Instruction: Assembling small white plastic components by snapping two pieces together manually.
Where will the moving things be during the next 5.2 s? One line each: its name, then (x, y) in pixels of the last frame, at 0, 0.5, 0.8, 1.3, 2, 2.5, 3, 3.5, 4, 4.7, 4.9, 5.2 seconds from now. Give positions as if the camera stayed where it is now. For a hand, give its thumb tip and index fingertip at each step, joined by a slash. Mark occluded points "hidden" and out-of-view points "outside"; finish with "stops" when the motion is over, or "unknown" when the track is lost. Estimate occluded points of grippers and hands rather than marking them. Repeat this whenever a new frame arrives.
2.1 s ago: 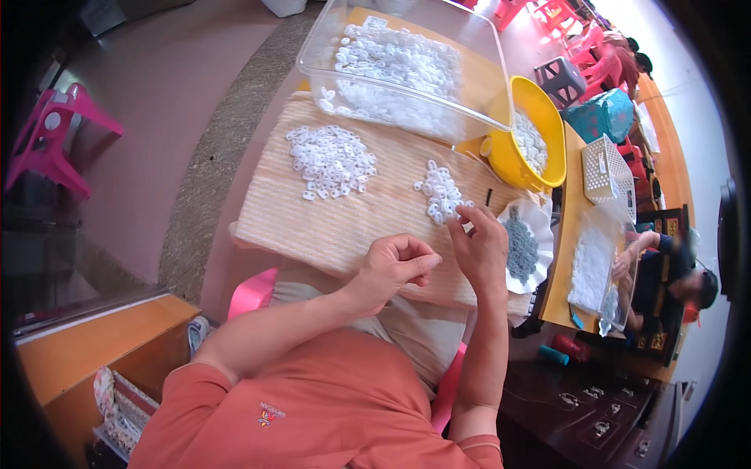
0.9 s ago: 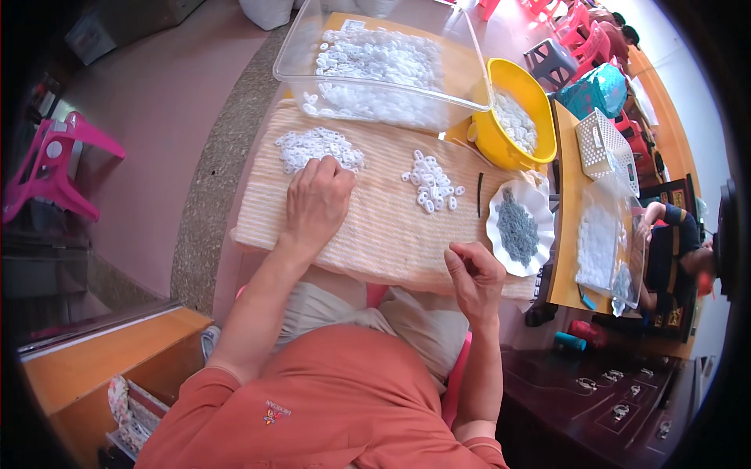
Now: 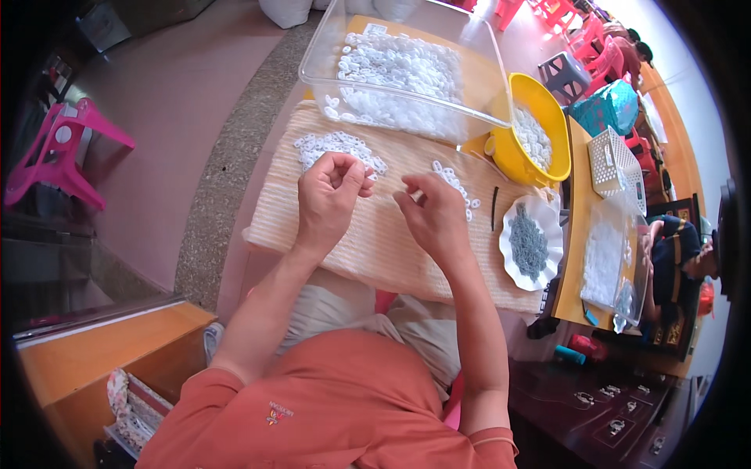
small white plastic insert with a hole: (371, 176) (368, 170) (373, 170) (373, 173) (411, 211) hidden hidden hidden hidden hidden hidden hidden
tiny metal spring: hidden hidden hidden hidden (424, 228) (438, 230) hidden hidden hidden hidden hidden (435, 247)
left hand: (360, 164)/(361, 168) (365, 167)/(364, 170) (366, 168)/(366, 170) (370, 170)/(369, 173) (411, 213)/(409, 211) (429, 236)/(434, 233) (433, 244)/(435, 244) (434, 248)/(436, 249) (436, 256)/(434, 254) (432, 259)/(430, 255) (431, 259)/(430, 256) (429, 252)/(425, 249)
right hand: (403, 196)/(410, 183) (382, 177)/(391, 168) (384, 178)/(393, 171) (413, 170)/(409, 163) (437, 221)/(436, 205) (443, 235)/(452, 223) (442, 245)/(451, 233) (446, 250)/(453, 231) (447, 248)/(449, 237) (444, 257)/(447, 248) (443, 255)/(448, 247) (440, 251)/(446, 245)

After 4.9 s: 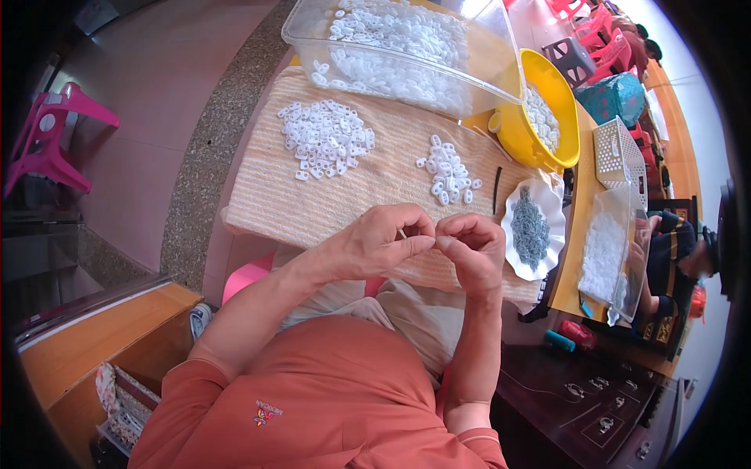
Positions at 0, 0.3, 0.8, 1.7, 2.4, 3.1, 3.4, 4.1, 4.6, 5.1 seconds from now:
left hand: (429, 245)/(427, 241) (426, 237)/(422, 233) (423, 230)/(418, 225) (426, 230)/(425, 227) (423, 225)/(429, 212) (422, 221)/(423, 215) (422, 222)/(424, 214) (422, 224)/(428, 215) stops
right hand: (441, 241)/(447, 231) (438, 236)/(446, 230) (436, 232)/(440, 232) (440, 228)/(435, 226) (448, 226)/(441, 223) (445, 222)/(438, 228) (444, 224)/(438, 226) stops

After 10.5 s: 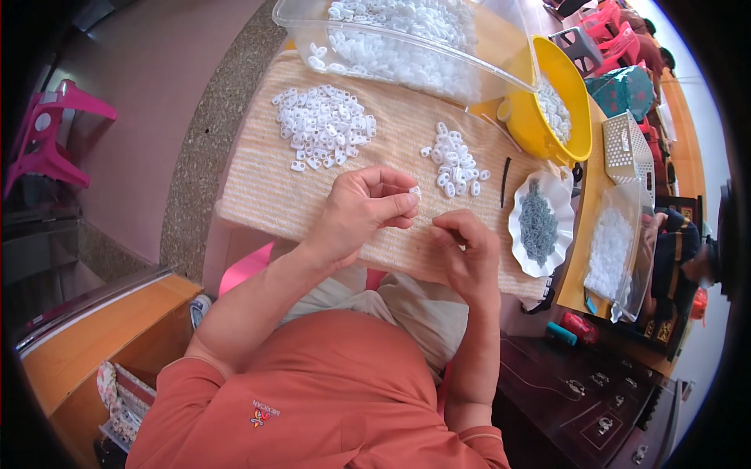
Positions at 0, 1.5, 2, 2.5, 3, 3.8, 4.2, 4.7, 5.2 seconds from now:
small white plastic insert with a hole: (415, 193) (432, 220) (432, 221) (432, 221) (431, 222) (430, 220) (432, 226) (431, 220) (433, 219)
left hand: (411, 197)/(413, 186) (429, 224)/(433, 213) unknown

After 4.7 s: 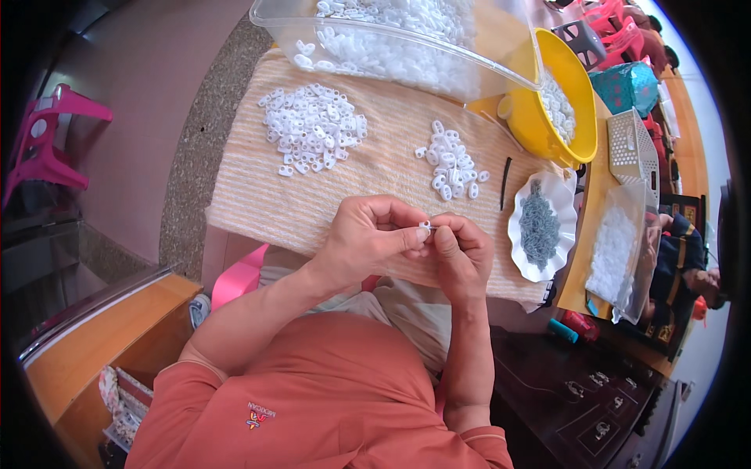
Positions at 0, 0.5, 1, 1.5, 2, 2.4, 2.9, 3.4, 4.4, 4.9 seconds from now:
white oval plastic shell: hidden hidden hidden (456, 195) (451, 193) (455, 203) (455, 212) (449, 230) (434, 227) (439, 223)
right hand: (439, 228)/(430, 223) (440, 229)/(431, 223) (437, 232)/(431, 230) (436, 229)/(430, 227) (448, 201)/(454, 189) (458, 209)/(463, 203) (453, 223)/(459, 213) (447, 233)/(449, 216) (430, 236)/(432, 209) (440, 231)/(443, 211)

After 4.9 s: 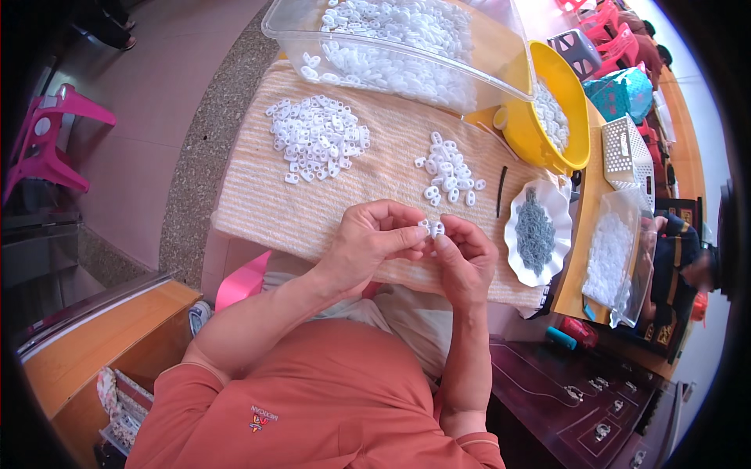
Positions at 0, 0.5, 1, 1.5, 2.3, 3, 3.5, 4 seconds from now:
right hand: (439, 237)/(441, 218) (444, 239)/(448, 220) (441, 244)/(446, 224) (443, 245)/(446, 225) (443, 246)/(447, 225) (453, 237)/(454, 224) (431, 242)/(431, 234) (427, 248)/(424, 228)

